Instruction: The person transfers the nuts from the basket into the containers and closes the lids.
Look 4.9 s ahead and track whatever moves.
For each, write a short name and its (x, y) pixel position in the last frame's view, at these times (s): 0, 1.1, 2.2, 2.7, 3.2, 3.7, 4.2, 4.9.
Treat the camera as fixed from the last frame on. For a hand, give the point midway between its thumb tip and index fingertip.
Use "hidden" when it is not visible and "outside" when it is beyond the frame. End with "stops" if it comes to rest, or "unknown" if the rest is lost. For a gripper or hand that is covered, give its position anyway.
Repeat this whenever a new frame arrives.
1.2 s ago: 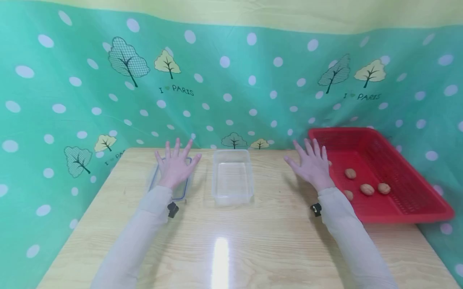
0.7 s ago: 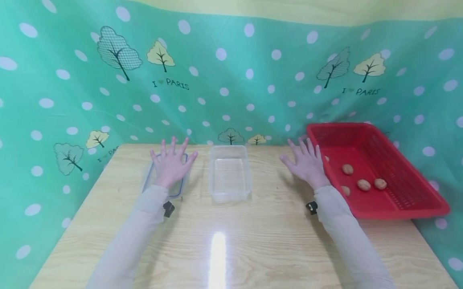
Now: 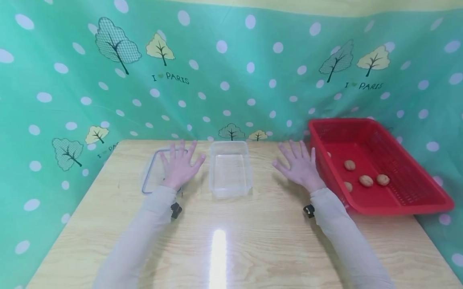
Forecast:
left hand: (196, 148) (217, 158) (218, 162) (217, 161) (218, 164) (220, 165) (222, 164) (223, 160)
right hand: (276, 154) (276, 166) (301, 158) (321, 156) (335, 144) (343, 149) (360, 152) (347, 187)

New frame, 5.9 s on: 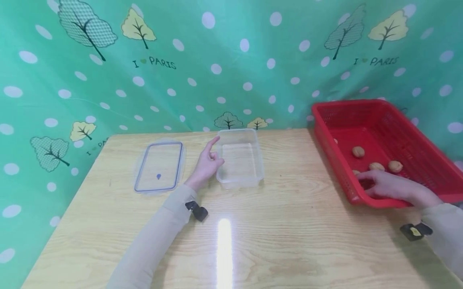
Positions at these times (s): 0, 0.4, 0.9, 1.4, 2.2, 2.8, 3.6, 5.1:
brown walnut: hidden hidden (360, 173) (360, 159) (319, 158) (292, 157) (253, 167) (250, 170)
right hand: (354, 188) (351, 187) (359, 175) (364, 158) (321, 157) (292, 155) (253, 167) (253, 169)

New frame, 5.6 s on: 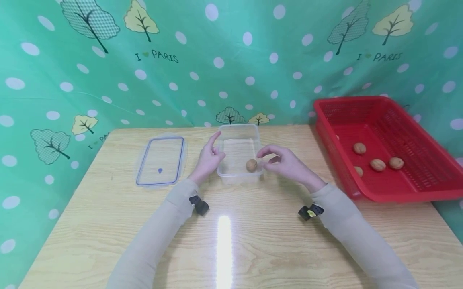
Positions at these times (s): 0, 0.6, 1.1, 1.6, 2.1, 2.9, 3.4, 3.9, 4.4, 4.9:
right hand: (258, 162) (266, 157) (282, 147) (314, 140) (343, 136) (366, 137) (359, 151) (355, 161) (352, 170) (348, 165)

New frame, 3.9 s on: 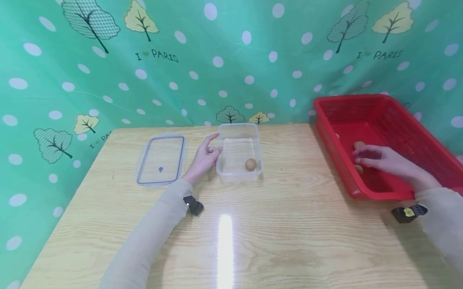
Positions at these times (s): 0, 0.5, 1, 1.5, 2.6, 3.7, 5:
brown walnut: (358, 169) (358, 169) (354, 165) (352, 158) (333, 139) (285, 156) (256, 161)
right hand: (355, 160) (352, 169) (349, 164) (350, 157) (334, 139) (284, 154) (254, 160)

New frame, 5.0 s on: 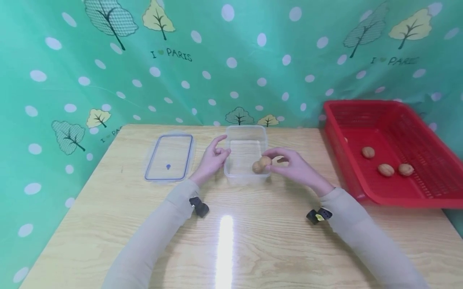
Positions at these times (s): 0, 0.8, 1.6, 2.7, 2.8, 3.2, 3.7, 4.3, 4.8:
right hand: (262, 162) (257, 167) (264, 165) (307, 146) (314, 145) (341, 139) (371, 141) (387, 149) (400, 157)

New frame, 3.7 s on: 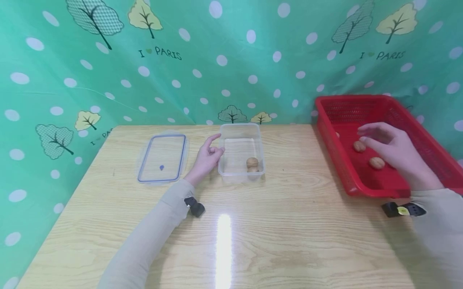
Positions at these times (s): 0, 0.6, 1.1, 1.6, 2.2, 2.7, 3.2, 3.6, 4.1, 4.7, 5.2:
brown walnut: (396, 162) (396, 162) (396, 162) (393, 160) (385, 161) (376, 167) (376, 169) (378, 160) (372, 152) (363, 146) (347, 146)
right hand: (361, 135) (378, 143) (390, 150) (397, 152) (388, 162) (375, 168) (375, 170) (377, 162) (373, 151) (364, 146) (347, 145)

